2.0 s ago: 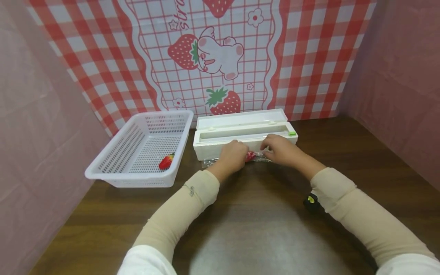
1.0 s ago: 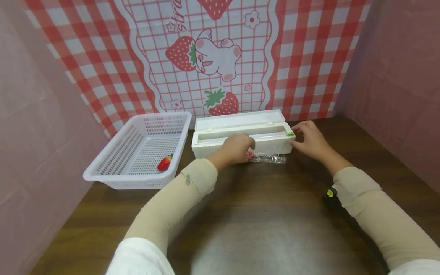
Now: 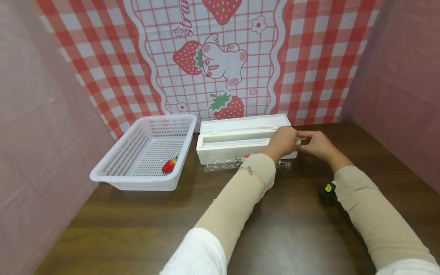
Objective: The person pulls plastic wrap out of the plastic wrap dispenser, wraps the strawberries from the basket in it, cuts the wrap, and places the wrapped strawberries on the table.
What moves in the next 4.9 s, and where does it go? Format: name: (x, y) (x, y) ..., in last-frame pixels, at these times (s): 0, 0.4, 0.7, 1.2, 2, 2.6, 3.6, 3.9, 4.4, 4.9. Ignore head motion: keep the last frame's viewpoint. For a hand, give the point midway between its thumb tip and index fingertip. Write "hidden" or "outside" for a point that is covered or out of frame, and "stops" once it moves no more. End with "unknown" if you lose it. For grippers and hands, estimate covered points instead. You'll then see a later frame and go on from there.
green sliding cutter tab: (298, 141) hidden hidden hidden hidden (286, 141) (280, 141) (278, 141) (275, 140) (272, 140)
left hand: (298, 141) (298, 142) (297, 141) (294, 141) (289, 140) (284, 141) (278, 142) (277, 142) (275, 142) (273, 143)

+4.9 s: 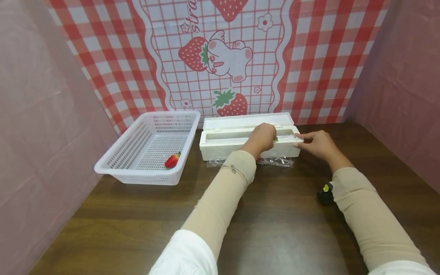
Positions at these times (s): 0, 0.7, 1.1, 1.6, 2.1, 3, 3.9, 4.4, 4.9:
green sliding cutter tab: (276, 138) (269, 139) (266, 139) (262, 139) (258, 139) (253, 140) (249, 140) (246, 140) (242, 140)
left hand: (276, 141) (270, 142) (267, 142) (263, 142) (259, 143) (255, 143) (250, 144) (247, 144) (244, 143)

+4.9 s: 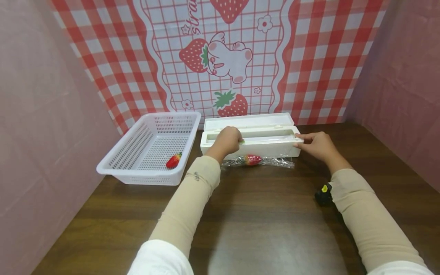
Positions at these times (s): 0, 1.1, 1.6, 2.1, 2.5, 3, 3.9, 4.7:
green sliding cutter tab: (242, 141) (234, 142) (231, 141) (228, 141) (227, 142) (225, 143) (222, 142) (218, 143)
left hand: (244, 144) (236, 145) (230, 145) (228, 146) (226, 146) (225, 146) (223, 145) (217, 146)

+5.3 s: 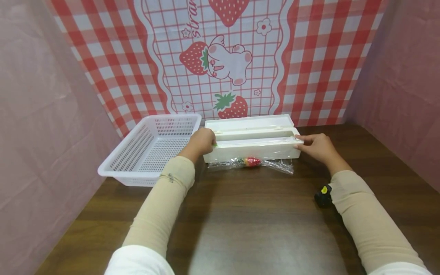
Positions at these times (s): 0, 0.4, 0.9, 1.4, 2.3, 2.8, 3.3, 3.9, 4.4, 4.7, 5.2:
strawberry in clear plastic wrap: (252, 162) (252, 162) (252, 162) (252, 162) (252, 162) (252, 162) (255, 164) (257, 175) (257, 181) (258, 180) (255, 177)
left hand: (215, 147) (213, 146) (211, 146) (210, 145) (207, 147) (235, 152) (256, 166) (260, 177) (261, 180) (256, 177) (253, 178)
right hand: (299, 140) (299, 140) (299, 141) (299, 140) (300, 140) (299, 141) (299, 141) (299, 145) (301, 138) (267, 172) (261, 178)

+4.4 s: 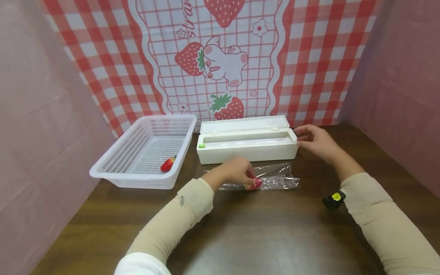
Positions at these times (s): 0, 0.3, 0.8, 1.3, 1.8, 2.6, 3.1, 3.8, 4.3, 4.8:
strawberry in clear plastic wrap: (253, 183) (253, 181) (251, 178) (251, 182) (249, 176) (248, 173) (248, 174) (245, 174) (252, 167) (253, 167)
left hand: (257, 181) (252, 178) (249, 179) (250, 183) (246, 179) (245, 172) (245, 169) (230, 163) (234, 162) (242, 161)
right hand: (297, 139) (263, 174) (257, 179) (258, 181) (255, 175) (253, 169) (255, 165) (246, 175) (253, 170) (252, 169)

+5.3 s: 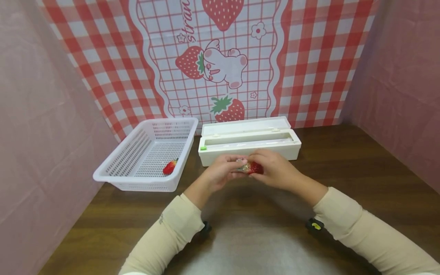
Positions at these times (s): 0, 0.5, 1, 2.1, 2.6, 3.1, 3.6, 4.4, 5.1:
strawberry in clear plastic wrap: (253, 167) (253, 170) (253, 170) (253, 158) (255, 160) (256, 161) (258, 160) (258, 159) (272, 159)
right hand: (251, 168) (249, 172) (251, 170) (264, 153) (263, 158) (263, 159) (266, 158) (270, 156) (286, 154)

